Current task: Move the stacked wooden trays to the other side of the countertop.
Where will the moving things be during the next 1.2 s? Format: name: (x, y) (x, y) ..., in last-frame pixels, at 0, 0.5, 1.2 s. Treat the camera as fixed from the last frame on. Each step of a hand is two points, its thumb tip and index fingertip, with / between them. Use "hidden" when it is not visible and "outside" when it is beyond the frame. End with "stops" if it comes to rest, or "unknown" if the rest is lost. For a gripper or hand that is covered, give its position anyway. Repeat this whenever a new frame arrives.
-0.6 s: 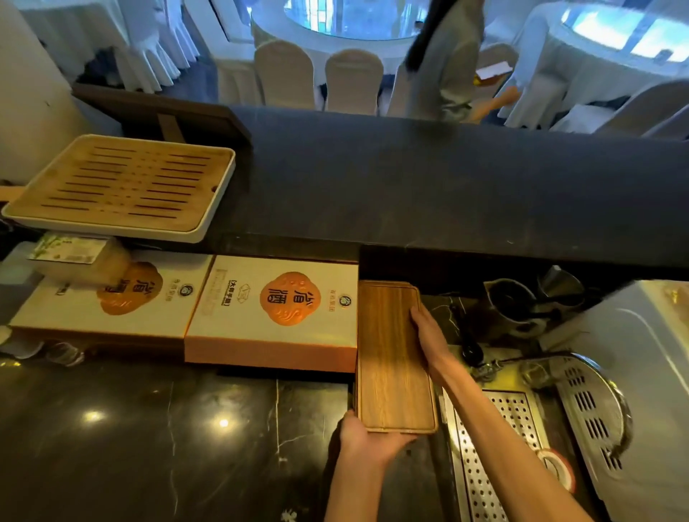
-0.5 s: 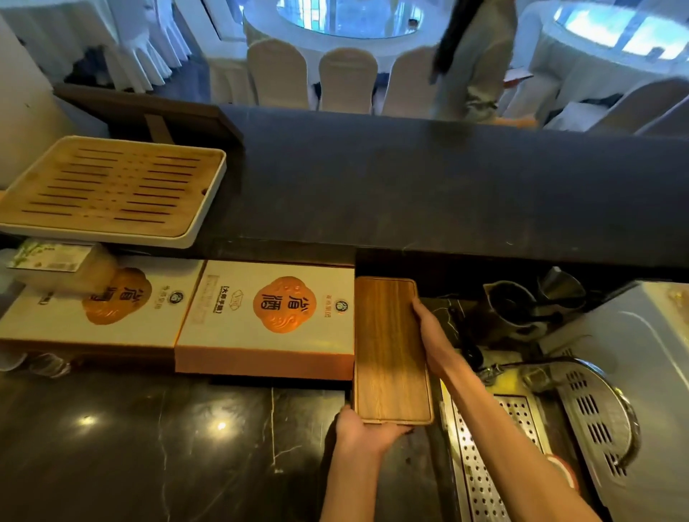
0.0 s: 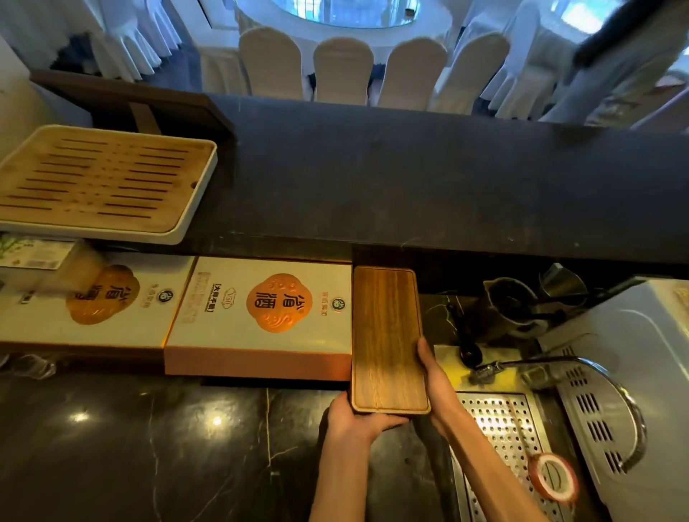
left hand: (372, 372)/(377, 376) (345, 408)/(371, 431) (376, 438)/(368, 355)
right hand: (415, 339)/(396, 339) (407, 360)/(431, 321) (378, 415)/(407, 339)

